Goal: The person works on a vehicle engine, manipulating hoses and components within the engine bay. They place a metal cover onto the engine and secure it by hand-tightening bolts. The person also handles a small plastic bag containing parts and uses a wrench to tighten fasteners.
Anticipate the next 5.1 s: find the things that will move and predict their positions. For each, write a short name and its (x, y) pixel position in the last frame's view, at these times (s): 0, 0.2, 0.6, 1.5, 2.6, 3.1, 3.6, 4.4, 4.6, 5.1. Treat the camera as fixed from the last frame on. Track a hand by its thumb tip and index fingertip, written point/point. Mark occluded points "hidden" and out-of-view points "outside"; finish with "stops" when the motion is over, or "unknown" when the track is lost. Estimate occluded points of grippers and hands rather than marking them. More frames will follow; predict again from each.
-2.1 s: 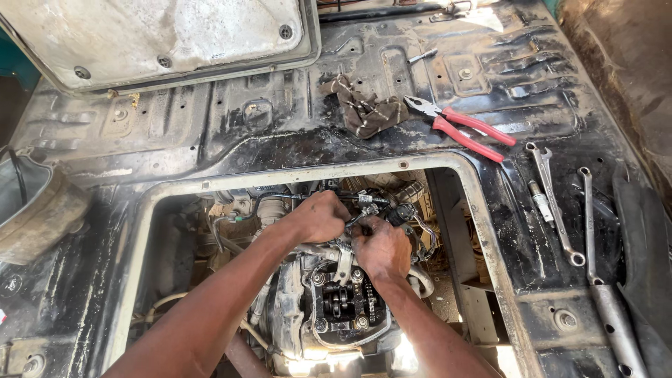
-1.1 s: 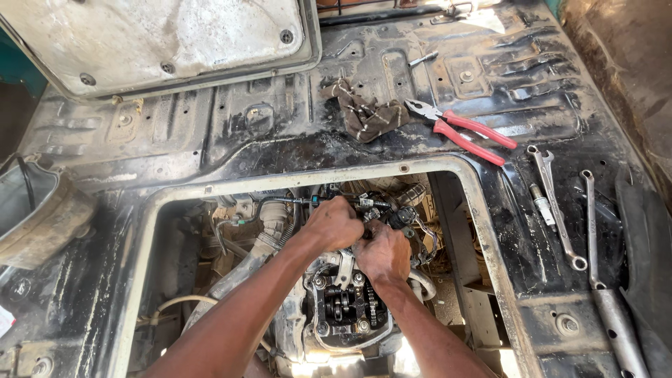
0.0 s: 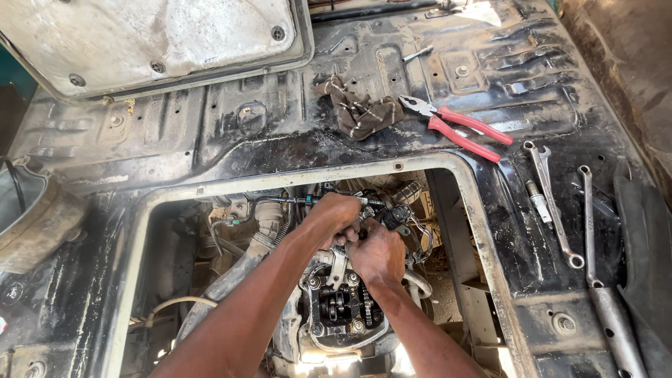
brown checked rag: (360, 109) (360, 109) (360, 109) (360, 109) (360, 109) (360, 109) (360, 109) (360, 109) (354, 106) (175, 153)
small silver Allen key: hidden hidden hidden hidden (352, 226) (350, 230) (331, 220) (332, 150) (331, 155) (336, 152)
left hand: (351, 215)/(357, 230) (345, 218)/(354, 227) (354, 215)/(356, 228) (348, 229)/(340, 221) (319, 233)/(329, 238) (320, 241)/(316, 233) (305, 242)/(315, 227) (310, 151)/(312, 137) (296, 146)/(294, 147) (161, 122)/(195, 125)
right hand: (352, 234)/(359, 235) (359, 242)/(364, 221) (360, 238)/(361, 226) (361, 245)/(366, 225) (360, 243)/(359, 232) (358, 240)/(360, 235) (354, 245)/(358, 239) (360, 154)/(368, 147) (364, 123)/(368, 80) (168, 130)/(176, 130)

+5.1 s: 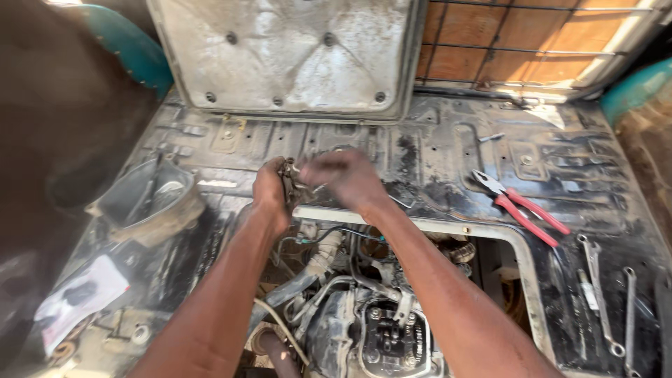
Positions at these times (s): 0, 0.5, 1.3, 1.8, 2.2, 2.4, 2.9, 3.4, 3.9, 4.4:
grey metal valve cover: (150, 202) (150, 202) (152, 207) (246, 191) (342, 164) (348, 168) (415, 178) stops
black rubber gasket ring: (150, 185) (150, 185) (150, 187) (271, 141) (362, 103) (391, 110) (421, 149) (413, 177) stops
brown checked rag: (297, 184) (218, 254) (51, 333) stops
left hand: (285, 155)/(305, 161) (230, 211)/(242, 221) (96, 195)/(111, 213) (193, 178)/(192, 188) (306, 140)/(299, 150) (314, 144)/(300, 159) (384, 140)/(391, 134) (413, 131)/(418, 132) (383, 142)/(391, 147) (386, 147)/(392, 148)
right hand: (309, 170)/(306, 168) (248, 186)/(220, 226) (156, 175)/(170, 181) (309, 143)/(304, 146) (403, 118)/(396, 119) (428, 128)/(424, 123) (442, 193)/(440, 179) (447, 143)/(444, 147) (462, 168)/(467, 172) (459, 173)/(462, 174)

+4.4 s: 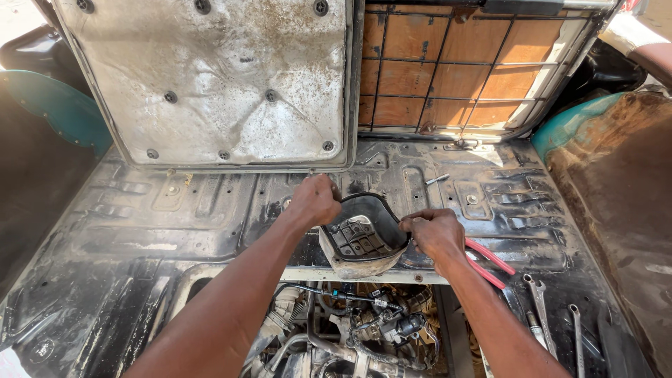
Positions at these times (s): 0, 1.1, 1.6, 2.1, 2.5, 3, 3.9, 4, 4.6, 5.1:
grey metal valve cover: (363, 234) (365, 237) (364, 238) (369, 239) (372, 241) (378, 239) (353, 235) stops
black rubber gasket ring: (364, 227) (367, 228) (366, 229) (370, 232) (373, 234) (379, 232) (353, 230) stops
left hand: (329, 201)/(338, 201) (350, 200)/(349, 201) (363, 194)/(357, 196) (358, 197)/(358, 198) (361, 205)/(361, 198) (397, 208)/(371, 198) (323, 229)/(323, 231) (322, 228)/(320, 230) (325, 229)/(322, 231) (337, 253)/(326, 247)
right hand: (404, 226)/(407, 226) (400, 226)/(401, 213) (399, 231)/(400, 220) (402, 229)/(402, 223) (404, 229)/(407, 233) (409, 246)/(419, 224) (364, 271)/(363, 254) (365, 269)/(363, 254) (364, 266)/(362, 257) (366, 276)/(363, 261)

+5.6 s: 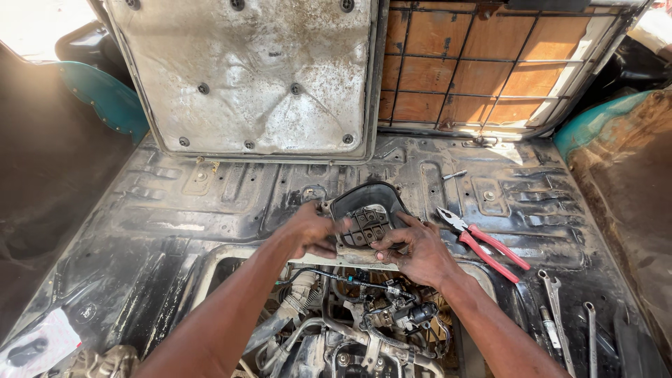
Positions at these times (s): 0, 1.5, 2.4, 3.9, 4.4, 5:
left hand: (348, 225)/(322, 213) (344, 199)/(342, 205) (344, 198)/(340, 208) (353, 193)/(351, 191) (357, 188)/(342, 206) (358, 187)/(345, 200)
right hand: (378, 261)/(375, 249) (382, 258)/(383, 246) (383, 258)/(383, 245) (376, 189)/(373, 178) (378, 191)/(374, 185) (378, 193)/(377, 186)

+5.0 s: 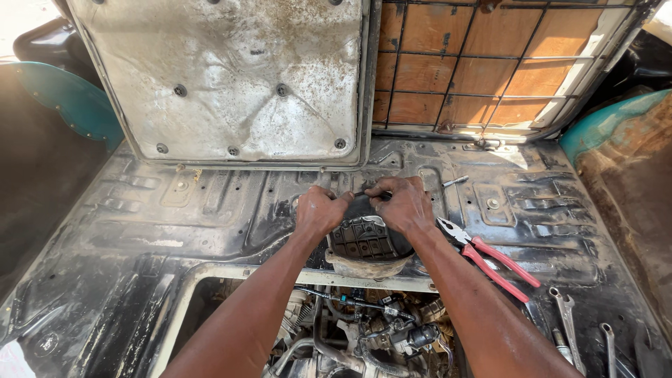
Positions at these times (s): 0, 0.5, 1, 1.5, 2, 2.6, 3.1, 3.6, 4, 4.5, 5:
grey metal valve cover: (366, 236) (370, 233) (372, 233) (374, 232) (374, 231) (373, 232) (366, 233) (364, 232) (365, 234) (371, 233) (375, 355)
black rubber gasket ring: (368, 227) (371, 226) (373, 225) (375, 225) (375, 224) (373, 224) (367, 224) (365, 223) (366, 225) (371, 226) (358, 350)
left hand: (350, 196)/(336, 211) (349, 196)/(336, 208) (352, 195)/(340, 206) (351, 196)/(340, 206) (353, 190)/(333, 209) (347, 196)/(341, 208) (347, 190)/(335, 204) (349, 191)/(332, 210) (351, 194)/(332, 202) (320, 202)/(322, 212) (322, 315)/(346, 308)
right hand: (372, 203)/(372, 195) (388, 183)/(397, 186) (380, 192)/(398, 196) (382, 196)/(392, 193) (384, 192)/(399, 196) (381, 191)/(399, 171) (364, 226)/(394, 185) (370, 242)/(386, 183) (369, 227)/(392, 180) (421, 219)/(408, 227) (439, 343)/(391, 328)

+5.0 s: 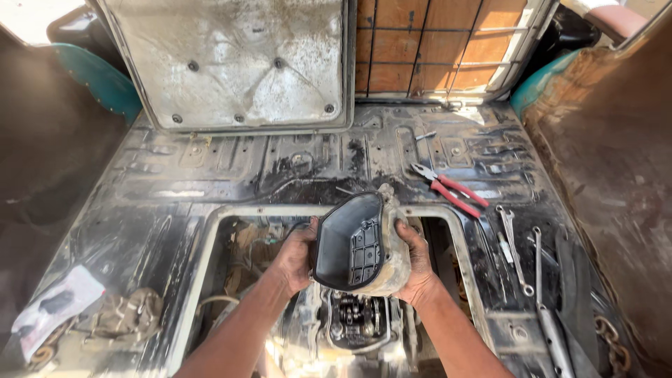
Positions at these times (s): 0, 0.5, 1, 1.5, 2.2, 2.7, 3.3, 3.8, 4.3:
grey metal valve cover: (360, 244) (433, 322) (441, 344) (379, 315) (362, 311) (352, 315) (351, 317) (349, 318) (361, 317)
black rubber gasket ring: (348, 242) (415, 322) (417, 341) hidden hidden hidden hidden hidden hidden
metal engine pipe with bracket: (361, 276) (361, 276) (365, 278) (373, 264) (370, 262) (368, 261) (367, 262) (367, 267) (363, 269)
left hand: (320, 221)/(338, 221) (270, 293)/(270, 270) (386, 266)/(365, 276) (386, 212)/(385, 225) (381, 212)/(383, 226) (375, 215)/(377, 227) (375, 217)/(372, 247) (366, 253)/(361, 263) (351, 284)/(334, 276)
right hand: (402, 222)/(371, 224) (461, 301)/(436, 297) (455, 325)/(441, 321) (354, 321)/(413, 281) (334, 305)/(399, 279) (319, 302)/(379, 285) (322, 311)/(381, 295) (317, 311)/(376, 292) (385, 277)/(406, 276)

